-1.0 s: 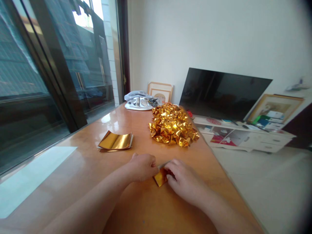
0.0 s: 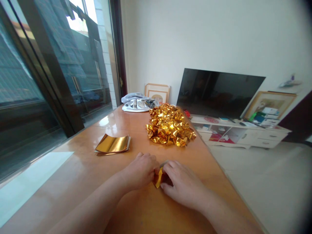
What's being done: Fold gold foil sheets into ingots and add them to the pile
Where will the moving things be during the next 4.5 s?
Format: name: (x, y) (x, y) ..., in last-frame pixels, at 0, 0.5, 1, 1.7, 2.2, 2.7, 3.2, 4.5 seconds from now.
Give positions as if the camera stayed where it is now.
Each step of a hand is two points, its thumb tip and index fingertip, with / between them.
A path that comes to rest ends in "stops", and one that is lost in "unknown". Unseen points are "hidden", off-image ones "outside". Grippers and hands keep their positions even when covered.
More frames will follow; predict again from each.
gold foil sheet: (160, 176) (160, 174) (158, 173) (157, 171) stops
left hand: (153, 172)/(155, 178) (158, 191)/(157, 178) (155, 184)/(157, 180) (149, 175)/(150, 177) (148, 176)/(151, 178) (149, 175)/(149, 179) (150, 173)/(146, 178) (150, 173)/(151, 174)
right hand: (166, 185)/(165, 179) (164, 184)/(165, 177) (161, 184)/(160, 183) (160, 181)/(160, 183) (161, 178)/(160, 182) (161, 175)/(163, 178) stops

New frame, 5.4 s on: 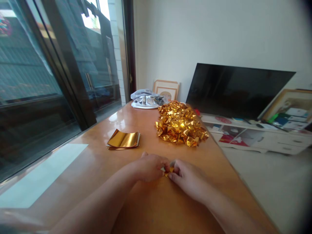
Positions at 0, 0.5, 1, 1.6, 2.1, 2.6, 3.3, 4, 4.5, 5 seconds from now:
gold foil sheet: (168, 170) (171, 170) (174, 169) (170, 170) (171, 170) (172, 171) (173, 168) (180, 173) (181, 167) (180, 167)
left hand: (162, 173)/(168, 173) (160, 172)/(168, 174) (172, 177)/(168, 173) (165, 177)/(164, 168) (166, 168)/(163, 168) (165, 172)/(163, 173) (168, 169)/(167, 167) (176, 170)/(175, 163) (175, 163)/(174, 164) (174, 156)/(174, 163)
right hand: (172, 174)/(177, 175) (179, 176)/(181, 176) (179, 178)/(182, 177) (178, 178)/(182, 179) (179, 178)/(182, 177) (178, 177)/(182, 178) (177, 173)/(183, 174) (174, 171)/(179, 178) (176, 163)/(176, 166) (176, 163)/(175, 166)

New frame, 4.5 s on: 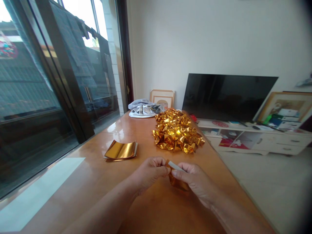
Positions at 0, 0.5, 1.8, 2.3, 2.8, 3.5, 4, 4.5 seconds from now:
gold foil sheet: (177, 175) (176, 176) (174, 184) (175, 186) (177, 186) stops
left hand: (171, 172)/(171, 173) (170, 165)/(170, 172) (166, 177)/(168, 170) (162, 178)/(167, 179) (167, 181)/(171, 187) (173, 189)/(175, 190) (174, 192)/(174, 188) (175, 191)/(174, 188)
right hand: (172, 171)/(173, 175) (172, 172)/(171, 175) (171, 175)/(178, 182) (172, 176)/(178, 183) (175, 176)/(176, 178) (190, 186)/(185, 188) (190, 193)/(186, 193) (182, 204)/(185, 192)

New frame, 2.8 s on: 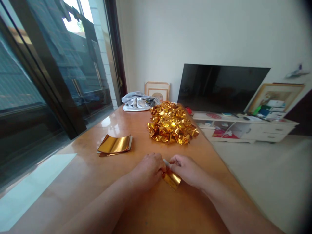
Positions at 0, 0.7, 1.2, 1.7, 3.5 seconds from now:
left hand: (162, 172)/(165, 177) (167, 179)/(169, 180) (168, 182)/(168, 178) (169, 180)/(168, 178) (173, 183)/(172, 183)
right hand: (170, 167)/(170, 168) (184, 175)/(179, 177) (184, 181)/(180, 181) (176, 192)/(179, 181) (187, 177)/(183, 181)

